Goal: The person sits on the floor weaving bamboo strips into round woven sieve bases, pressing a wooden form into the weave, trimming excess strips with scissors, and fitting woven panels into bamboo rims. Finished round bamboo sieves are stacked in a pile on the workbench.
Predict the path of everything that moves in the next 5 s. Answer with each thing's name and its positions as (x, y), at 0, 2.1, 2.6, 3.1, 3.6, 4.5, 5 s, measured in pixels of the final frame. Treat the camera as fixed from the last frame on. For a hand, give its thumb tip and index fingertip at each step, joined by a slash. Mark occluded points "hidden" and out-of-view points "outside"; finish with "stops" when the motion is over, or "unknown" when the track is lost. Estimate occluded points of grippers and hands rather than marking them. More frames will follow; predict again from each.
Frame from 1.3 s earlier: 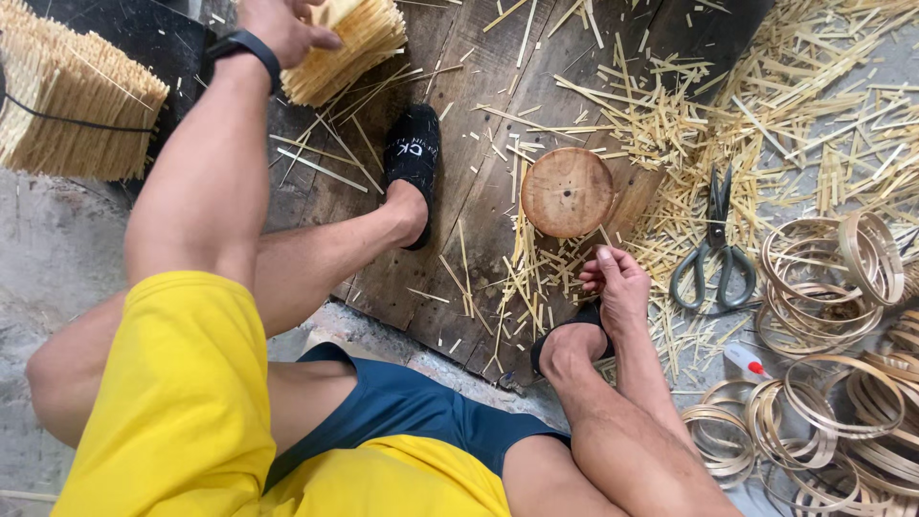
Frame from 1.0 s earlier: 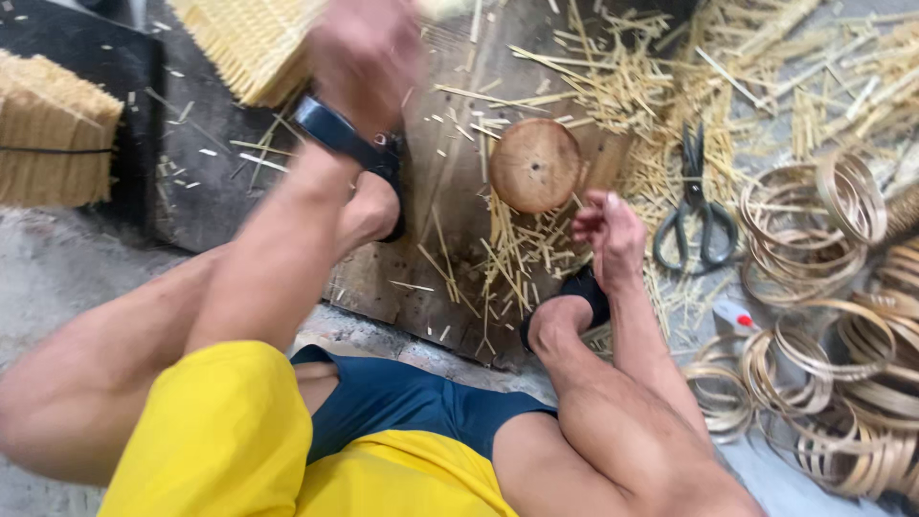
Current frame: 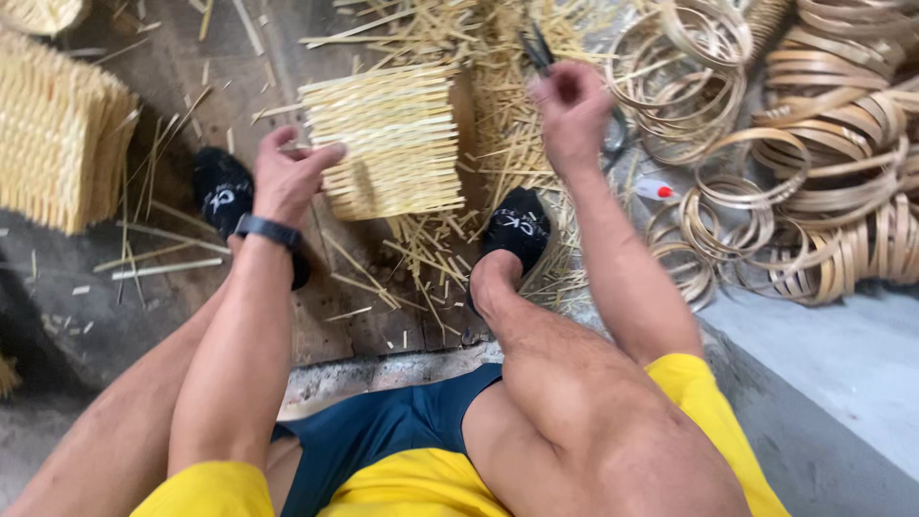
thin bamboo rim ring: hidden hidden (719, 40) (446, 208) (406, 254) (356, 108) (377, 158)
left hand: (337, 152)/(293, 129) (284, 257)/(263, 234) (369, 175)/(335, 69) (369, 92)/(399, 96) (311, 67)/(347, 177) (230, 51)/(271, 64) (297, 59)/(290, 106)

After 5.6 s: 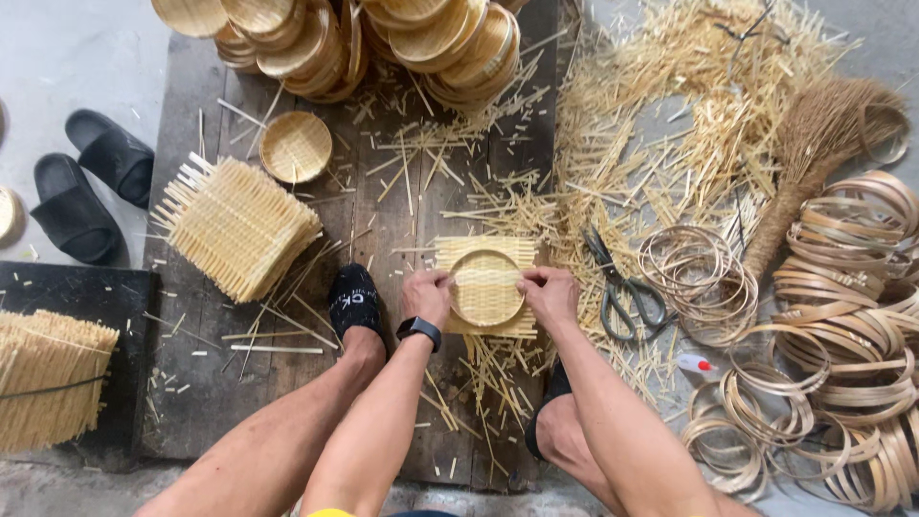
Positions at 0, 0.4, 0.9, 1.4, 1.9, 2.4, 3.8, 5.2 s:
woven bamboo panel: (485, 287) (485, 287) (485, 287) (485, 287) (496, 283) (498, 285) (518, 258) (500, 278)
round wooden form: hidden hidden hidden hidden hidden hidden (519, 278) (500, 281)
black scissors: (616, 283) (616, 283) (616, 283) (616, 283) (616, 283) (616, 283) (616, 283) (582, 312)
left hand: (445, 279)/(444, 273) (450, 281)/(444, 272) (448, 282)/(441, 275) (449, 284)/(444, 278) (481, 257)/(480, 248) (490, 247)/(492, 250) (498, 259)/(499, 254) (514, 302)/(505, 260)
right hand: (520, 284)/(525, 275) (519, 283)/(522, 277) (519, 282)/(522, 276) (519, 284)/(523, 277) (491, 307)/(490, 331) (486, 319)/(484, 338) (674, 268)/(682, 270) (575, 327)/(598, 306)

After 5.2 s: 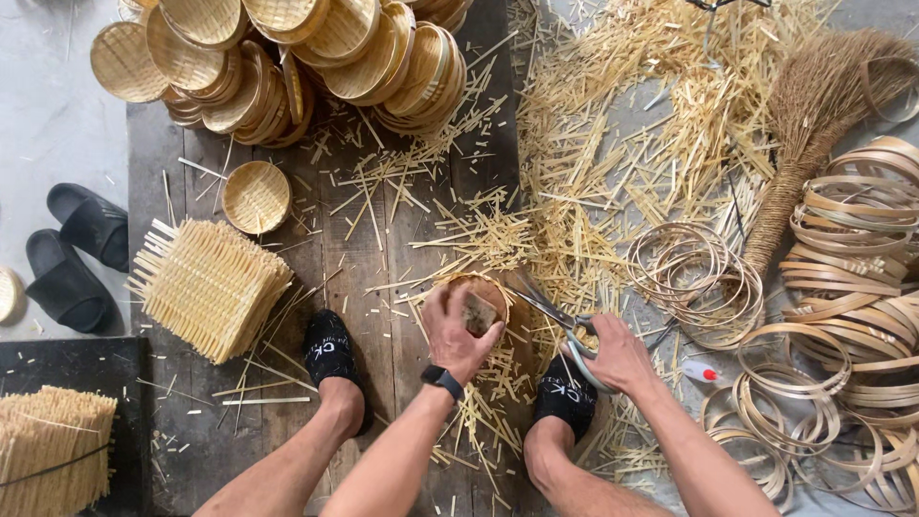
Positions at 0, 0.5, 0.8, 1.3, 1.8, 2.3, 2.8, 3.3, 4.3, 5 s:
woven bamboo panel: (468, 310) (478, 311) (480, 309) (481, 312) (483, 308) (483, 305) (477, 303) (486, 307) (484, 309) (498, 319)
round wooden form: (475, 307) (486, 311) (485, 308) (485, 314) (490, 312) (488, 309) (480, 307) (490, 310) (486, 309) (496, 338)
black scissors: (572, 327) (557, 305) (552, 299) (549, 300) (552, 298) (564, 303) (557, 298) (547, 296) (556, 296) (593, 280)
thin bamboo rim ring: (468, 310) (480, 311) (482, 309) (482, 313) (486, 309) (485, 306) (478, 304) (488, 309) (485, 309) (498, 318)
left hand: (494, 328)/(477, 286) (494, 341)/(491, 294) (497, 329)/(493, 288) (491, 331)/(499, 290) (493, 339)/(494, 297) (502, 337)/(485, 290) (494, 327)/(475, 281) (488, 328)/(490, 284) (496, 337)/(509, 312) (480, 303)/(482, 294)
right hand: (563, 346)/(588, 319) (580, 314)/(589, 307) (566, 314)/(585, 301) (578, 308)/(582, 297) (576, 312)/(586, 300) (578, 314)/(595, 303) (574, 315)/(588, 306) (574, 310)/(581, 300) (571, 315)/(592, 310) (521, 316)/(524, 304)

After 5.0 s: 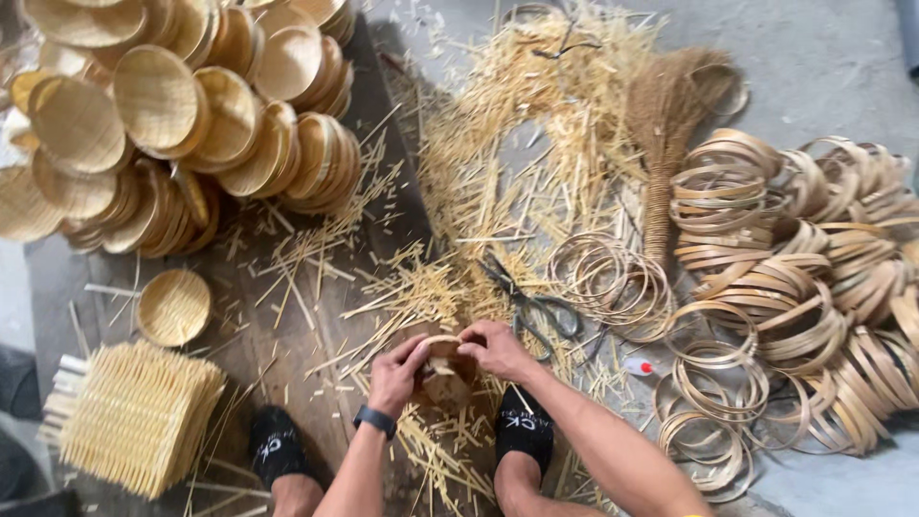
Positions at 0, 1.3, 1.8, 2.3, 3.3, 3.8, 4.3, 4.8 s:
woven bamboo panel: (442, 359) (424, 380) (445, 365) (437, 362) (231, 184) (94, 125) stops
round wooden form: (445, 379) (427, 378) (447, 376) (440, 371) (469, 347) (438, 356) (422, 352) (422, 352)
thin bamboo rim ring: (442, 359) (424, 380) (445, 365) (437, 362) (231, 184) (94, 125) stops
woven bamboo panel: hidden hidden hidden hidden hidden hidden (122, 387) (93, 389)
left hand: (422, 348)/(423, 339) (395, 387)/(397, 373) (431, 359)/(424, 350) (426, 350)/(423, 343) (223, 264)/(265, 252) (406, 342)/(415, 339) (214, 382)/(164, 365) (111, 408)/(114, 396)
right hand: (463, 351)/(464, 338) (461, 368)/(468, 379) (436, 402)/(449, 386) (429, 390)/(455, 389) (475, 358)/(473, 363) (462, 334)/(449, 332) (476, 350)/(472, 357) (483, 352)/(477, 358)

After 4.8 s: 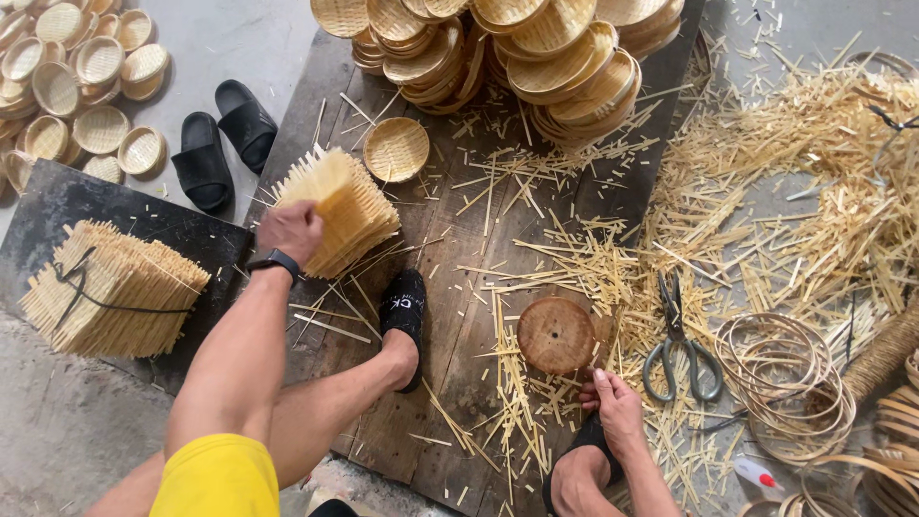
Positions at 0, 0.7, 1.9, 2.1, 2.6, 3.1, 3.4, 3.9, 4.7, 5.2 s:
woven bamboo panel: (316, 194) (323, 173) (530, 350) (522, 349) (555, 349) stops
thin bamboo rim ring: hidden hidden hidden hidden (818, 428) (650, 480) (620, 498) (588, 475) (569, 402) (576, 374)
left hand: (317, 215)/(321, 208) (315, 188)/(316, 182) (504, 347)/(493, 330) (496, 344)/(477, 316) (533, 318)/(523, 294) (622, 375)/(629, 383) (607, 366)/(610, 409) (566, 324)/(569, 386) (547, 314)/(539, 331) (544, 306)/(545, 329)
right hand: (600, 374)/(587, 374) (602, 379)/(588, 377) (577, 364)/(594, 357) (665, 374)/(682, 374) (785, 422)/(761, 416) (676, 447)/(691, 438) (603, 420)/(619, 423) (573, 404)/(588, 407) (650, 369)/(611, 389) (639, 353)/(620, 374)

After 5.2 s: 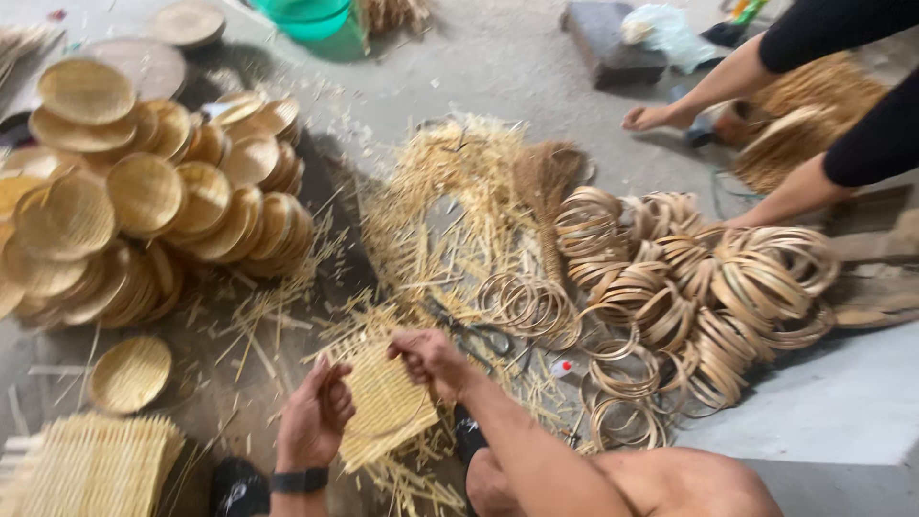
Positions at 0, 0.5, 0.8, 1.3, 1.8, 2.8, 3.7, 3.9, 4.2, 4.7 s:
woven bamboo panel: (379, 399) (379, 399) (379, 399) (379, 399) (379, 399) (379, 399) (381, 368) (388, 375) (387, 380) (390, 384)
left hand: (322, 363)/(334, 376) (329, 355)/(340, 371) (346, 358)/(344, 382) (333, 373)/(335, 378) (349, 398)/(341, 396) (350, 395)/(341, 393) (372, 356)/(369, 347) (377, 351)/(376, 344) stops
right hand: (397, 337)/(396, 359) (398, 325)/(388, 348) (386, 336)/(409, 349) (402, 358)/(403, 354) (406, 367)/(409, 359) (407, 369)/(408, 361) (391, 398)/(395, 417) (389, 413)/(391, 429) stops

